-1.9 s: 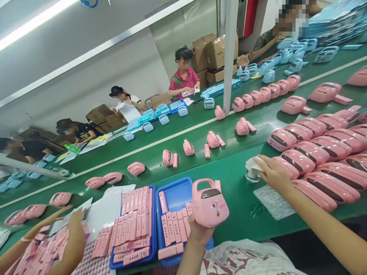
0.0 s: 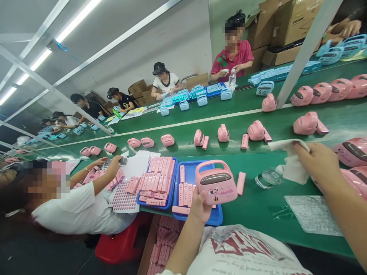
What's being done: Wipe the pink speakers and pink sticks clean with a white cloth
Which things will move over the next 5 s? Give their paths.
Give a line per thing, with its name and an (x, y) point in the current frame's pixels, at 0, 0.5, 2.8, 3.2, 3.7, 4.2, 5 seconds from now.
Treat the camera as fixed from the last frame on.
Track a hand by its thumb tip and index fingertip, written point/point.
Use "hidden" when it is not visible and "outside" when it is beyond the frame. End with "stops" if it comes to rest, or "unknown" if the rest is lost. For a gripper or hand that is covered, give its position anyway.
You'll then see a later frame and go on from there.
white cloth: (292, 159) (214, 180) (244, 174) (229, 172) (320, 136) (326, 161) (215, 175)
pink speaker with handle: (216, 184) (216, 169) (223, 186) (230, 195) (305, 145) (302, 169) (302, 169)
left hand: (205, 191)/(205, 176) (219, 186)/(211, 175) (210, 185)/(218, 175) (227, 205)/(219, 173) (211, 201)/(206, 193) (211, 199)/(211, 194) (211, 181)/(224, 187)
right hand: (292, 146)/(292, 154) (216, 190)/(210, 173) (244, 170)/(216, 174) (228, 181)/(235, 183) (302, 141)/(315, 146) (325, 150)/(323, 161) (220, 189)/(211, 182)

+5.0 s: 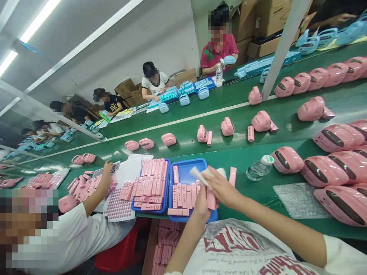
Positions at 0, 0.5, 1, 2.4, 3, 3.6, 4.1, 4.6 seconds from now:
white cloth: (205, 176) (206, 185) (211, 162) (231, 194) (252, 187) (254, 198) (262, 204) (256, 197)
pink stick: (211, 197) (210, 201) (215, 190) (219, 178) stops
left hand: (202, 182)/(215, 186) (204, 188)/(214, 185) (208, 176)/(218, 179) (181, 168)/(178, 166) (229, 208)/(231, 209) (238, 216)/(242, 215) (250, 197)/(245, 196) (241, 204)/(240, 207)
right hand: (211, 190)/(202, 183) (220, 186)/(210, 180) (217, 179)/(210, 168) (235, 185)/(231, 181) (255, 180)/(253, 174) (257, 192)/(254, 185) (263, 196)/(261, 188) (260, 189)/(258, 185)

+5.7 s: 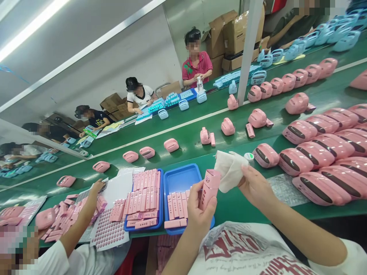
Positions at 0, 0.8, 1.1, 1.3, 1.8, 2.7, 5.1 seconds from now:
white cloth: (229, 170) (222, 167) (198, 194) (205, 167) (229, 199) (240, 161) (212, 170)
pink speaker with handle: (171, 145) (171, 145) (171, 145) (171, 145) (171, 145) (175, 141) (207, 190)
pink stick: (209, 189) (206, 185) (198, 177) (208, 192) (204, 173) (207, 169) (207, 169)
left hand: (213, 197)/(207, 182) (204, 180)/(212, 181) (197, 175)/(208, 182) (204, 178)/(213, 182) (208, 177)/(203, 170) (173, 144)/(171, 145) (205, 185)/(209, 179)
right hand: (239, 165)/(224, 160) (226, 167)/(214, 164) (207, 209)/(193, 200) (210, 186)/(201, 177) (232, 188)/(230, 189) (247, 162)/(239, 155) (217, 168)/(215, 175)

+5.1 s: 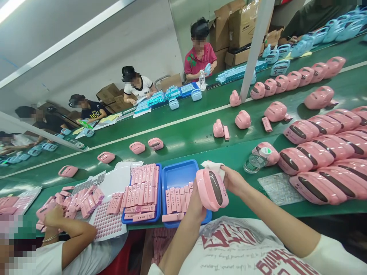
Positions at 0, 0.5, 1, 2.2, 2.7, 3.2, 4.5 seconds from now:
white cloth: (213, 167) (214, 184) (210, 173) (219, 159) (213, 161) (205, 187) (228, 168)
pink speaker with handle: (212, 189) hidden hidden (213, 188) (202, 177) hidden hidden
right hand: (218, 165)/(216, 172) (214, 199)/(201, 188) (211, 179)/(199, 174) (216, 169)/(207, 165) (215, 160)/(202, 164) (203, 206)/(196, 200) (224, 177)/(225, 170)

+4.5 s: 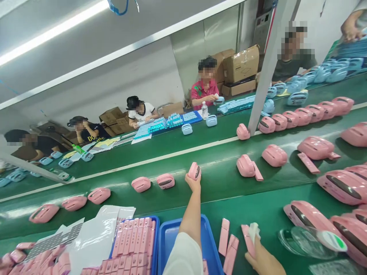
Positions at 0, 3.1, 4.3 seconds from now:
white cloth: (253, 231) (324, 248) outside
pink speaker with handle: (165, 181) outside outside
pink stick: (248, 240) (246, 191) (246, 191)
right hand: (252, 250)/(249, 233) (348, 260)/(329, 247) outside

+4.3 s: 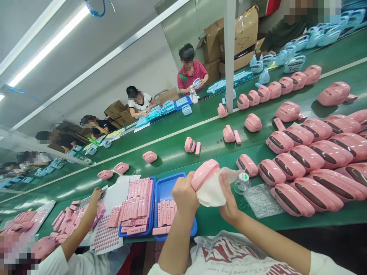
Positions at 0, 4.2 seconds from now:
white cloth: (216, 189) (211, 168)
pink speaker with handle: (205, 175) (198, 182)
left hand: (197, 179)/(195, 176) (190, 176)/(191, 171)
right hand: (218, 196)/(219, 179) (207, 185)/(201, 170)

